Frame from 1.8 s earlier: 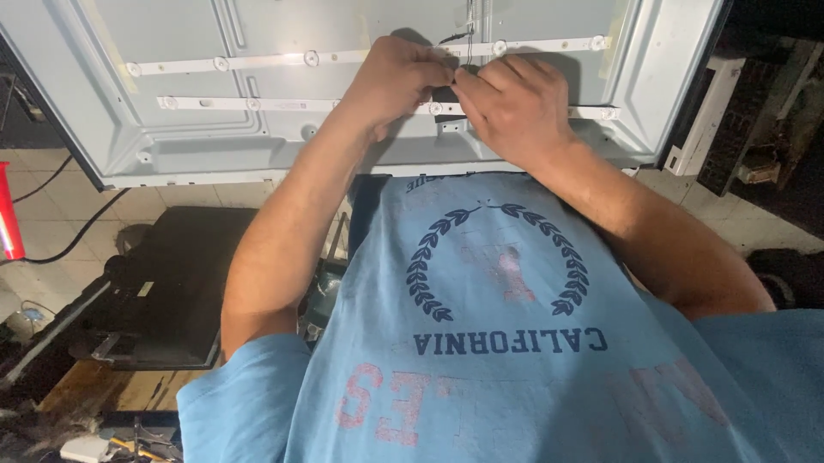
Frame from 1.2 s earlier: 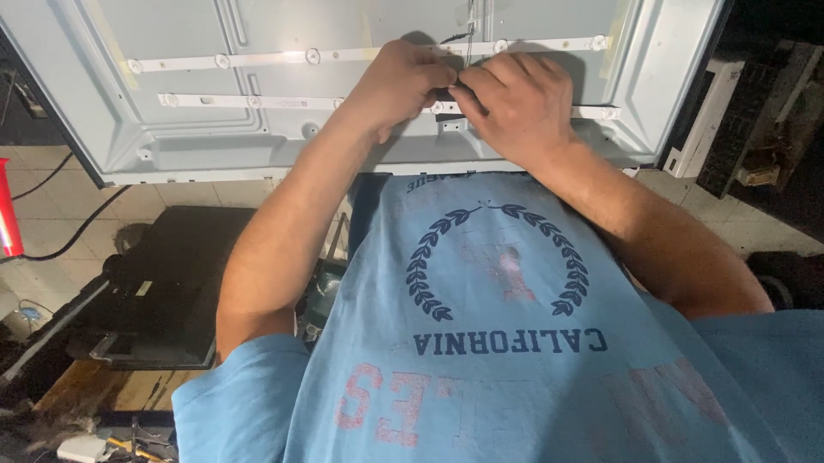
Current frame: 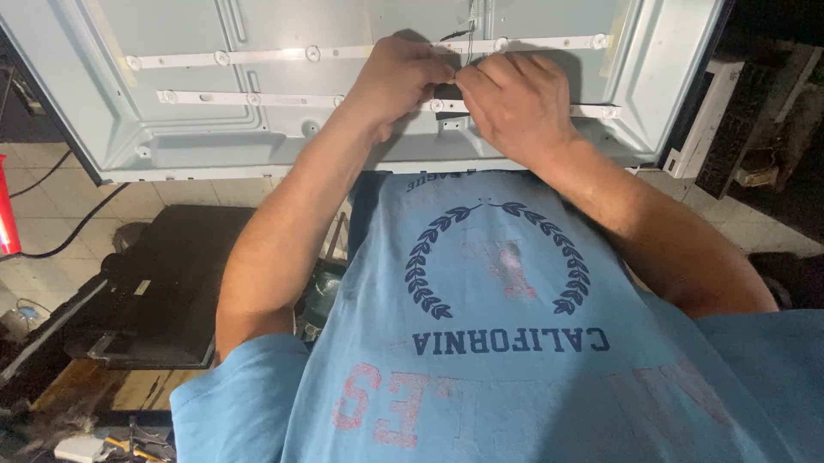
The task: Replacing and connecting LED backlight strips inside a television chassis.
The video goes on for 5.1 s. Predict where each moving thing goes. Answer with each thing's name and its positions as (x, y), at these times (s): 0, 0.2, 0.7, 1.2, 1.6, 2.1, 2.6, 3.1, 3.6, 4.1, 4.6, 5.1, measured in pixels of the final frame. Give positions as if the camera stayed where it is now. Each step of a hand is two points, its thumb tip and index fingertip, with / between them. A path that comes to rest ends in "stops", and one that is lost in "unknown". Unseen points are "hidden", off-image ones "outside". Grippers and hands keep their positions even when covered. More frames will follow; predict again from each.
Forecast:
left hand: (451, 73)/(440, 85) (449, 75)/(444, 87) (454, 73)/(444, 87) (458, 65)/(451, 85) (451, 70)/(452, 81) (446, 69)/(440, 88) (434, 79)/(439, 71) (439, 79)/(441, 77) (436, 77)/(433, 85) (436, 73)/(440, 75) (437, 71)/(439, 73) (436, 76)/(444, 68)
right hand: (464, 71)/(468, 82) (466, 75)/(468, 77) (467, 73)/(467, 74) (467, 59)/(468, 52) (457, 75)/(457, 75) (459, 73)/(464, 73) (464, 75)/(463, 69) (463, 75)/(459, 76) (454, 72)/(465, 73) (457, 76)/(454, 63) (453, 76)/(456, 70) (453, 66)/(459, 73)

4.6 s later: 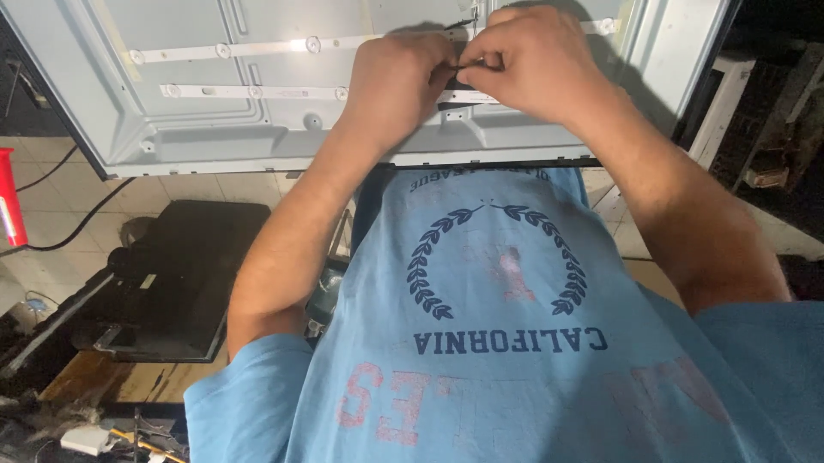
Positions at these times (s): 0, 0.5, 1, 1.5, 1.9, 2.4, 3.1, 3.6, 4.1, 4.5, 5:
white LED strip with printed label: (344, 94) (344, 94) (344, 94) (344, 94) (344, 94) (344, 94) (401, 95) (394, 84) (393, 87) (385, 89) (389, 93)
left hand: (445, 68)/(447, 70) (444, 73)/(452, 64) (445, 74)/(450, 66) (442, 61)/(458, 59) (452, 70)/(455, 63) (448, 80)/(452, 46) (355, 47)/(361, 30) (288, 92)/(299, 74) (292, 91)/(295, 83) (286, 101)/(294, 104) (322, 132)/(327, 128)
right hand: (461, 73)/(464, 66) (461, 63)/(467, 69) (464, 71)/(463, 47) (459, 65)/(457, 61) (464, 61)/(461, 69) (476, 58)/(469, 36) (503, 108)/(508, 81) (519, 72)/(514, 71) (509, 84)/(518, 70) (545, 50)/(546, 45) (599, 102)/(595, 149)

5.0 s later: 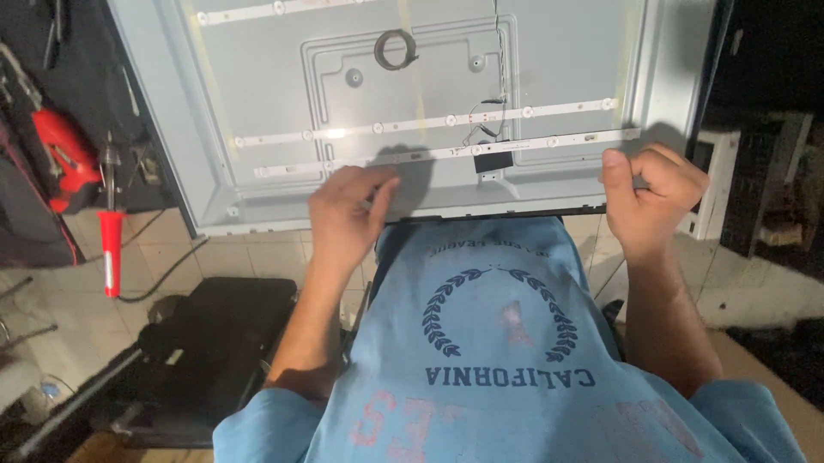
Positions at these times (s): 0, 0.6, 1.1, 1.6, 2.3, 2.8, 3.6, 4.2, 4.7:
roll of black electrical tape: (395, 49) (365, 28) hidden hidden hidden hidden hidden hidden hidden
thin metal blade tool: hidden hidden hidden hidden hidden outside (146, 89) (131, 41) hidden
left hand: (391, 180)/(394, 178) (361, 51)/(362, 45) (143, 33)/(142, 41) (276, 202)/(281, 188) (269, 315)/(270, 306) (143, 369)/(161, 344) (145, 67)/(107, 38) (129, 72)/(114, 60) outside
right hand: (610, 147)/(612, 185) (615, 195)/(628, 226) (561, 194)/(554, 211) (500, 154)/(504, 141) (311, 148)/(316, 131) (291, 152)/(293, 132) (286, 144)/(303, 139) (287, 165)/(294, 139) (302, 144)/(306, 137)

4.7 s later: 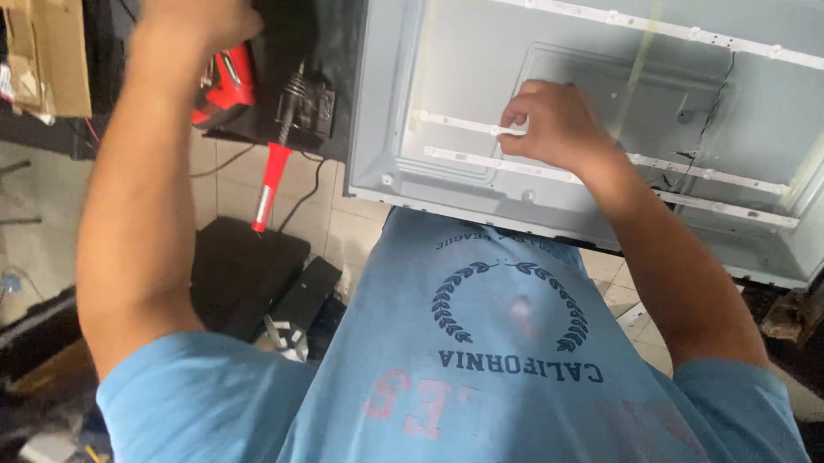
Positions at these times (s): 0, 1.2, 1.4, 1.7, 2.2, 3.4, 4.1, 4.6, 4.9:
white LED strip with round lenses: (631, 158) (636, 160) (638, 163) (612, 158) (604, 154) (461, 124) (461, 126) (657, 170) (663, 173)
thin metal blade tool: hidden (451, 131) (448, 129) (449, 130) (449, 133) (445, 133) (436, 128) (440, 134) (433, 128)
left hand: (238, 28)/(228, 19) (453, 178)/(441, 133) (446, 176)/(440, 132) (447, 155)/(453, 155) (455, 182)/(440, 136) (457, 167)/(442, 140) (441, 150)/(442, 150) (457, 172)/(440, 144) (448, 162)/(431, 137)
right hand: (506, 139)/(508, 133) (504, 141)/(508, 132) (504, 140)/(508, 131) (488, 143)/(488, 104) (470, 129)/(483, 120) stops

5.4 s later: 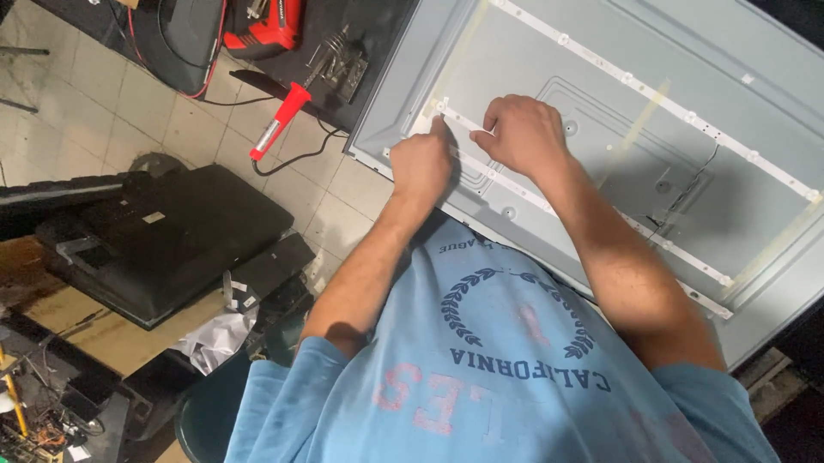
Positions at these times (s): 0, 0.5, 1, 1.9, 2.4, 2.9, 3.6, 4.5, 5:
white LED strip with round lenses: (631, 224) (629, 226) (598, 207) (557, 178) (570, 187) (573, 188) (571, 183) (564, 179) (563, 180)
thin metal blade tool: (440, 116) (409, 89) (418, 109) (452, 154) (518, 179) (527, 171) (518, 166) (524, 163) (532, 175)
left hand: (437, 148)/(438, 130) (402, 123)/(402, 104) (429, 106)/(425, 119) (438, 156)/(439, 156) (500, 179)/(503, 180) (514, 175)/(514, 169) (498, 168)/(505, 167) (502, 183)/(522, 174) (517, 179)/(516, 176)
right hand: (480, 134)/(491, 129) (474, 138)/(492, 133) (468, 137)/(483, 126) (491, 135)/(486, 132) (490, 141)/(488, 134) (495, 155)/(487, 134) (498, 142)/(489, 135) stops

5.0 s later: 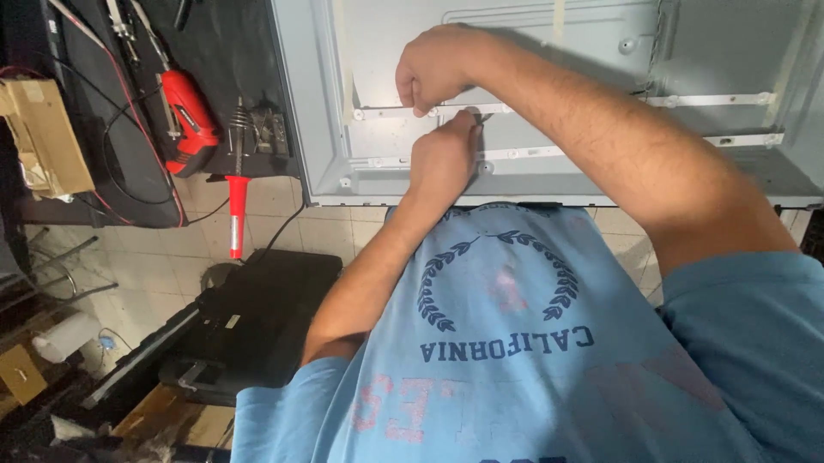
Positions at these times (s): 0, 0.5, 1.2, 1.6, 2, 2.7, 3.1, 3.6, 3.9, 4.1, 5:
white LED strip with round lenses: (509, 108) (510, 108) (509, 108) (509, 110) (512, 110) (535, 110) (558, 108) (555, 107) (549, 110) (555, 108) (556, 108)
thin metal blade tool: (484, 117) (485, 113) (492, 108) (496, 109) (500, 109) (525, 123) (526, 116) hidden hidden hidden (531, 114)
left hand: (472, 130)/(470, 127) (480, 130)/(481, 119) (482, 126)/(479, 130) (482, 151)/(487, 139) (483, 133)/(485, 136) (505, 147)/(509, 128) (510, 143)/(518, 137) (516, 136)/(524, 128) (534, 141)/(545, 117) (526, 144)/(541, 114) (515, 143)/(524, 127)
right hand: (421, 112)/(413, 108) (421, 113)/(414, 111) (423, 114)/(415, 110) (423, 115)/(414, 110) (423, 116)/(414, 110) (437, 126)/(448, 114) (495, 116)/(487, 114) (491, 117)/(482, 109) stops

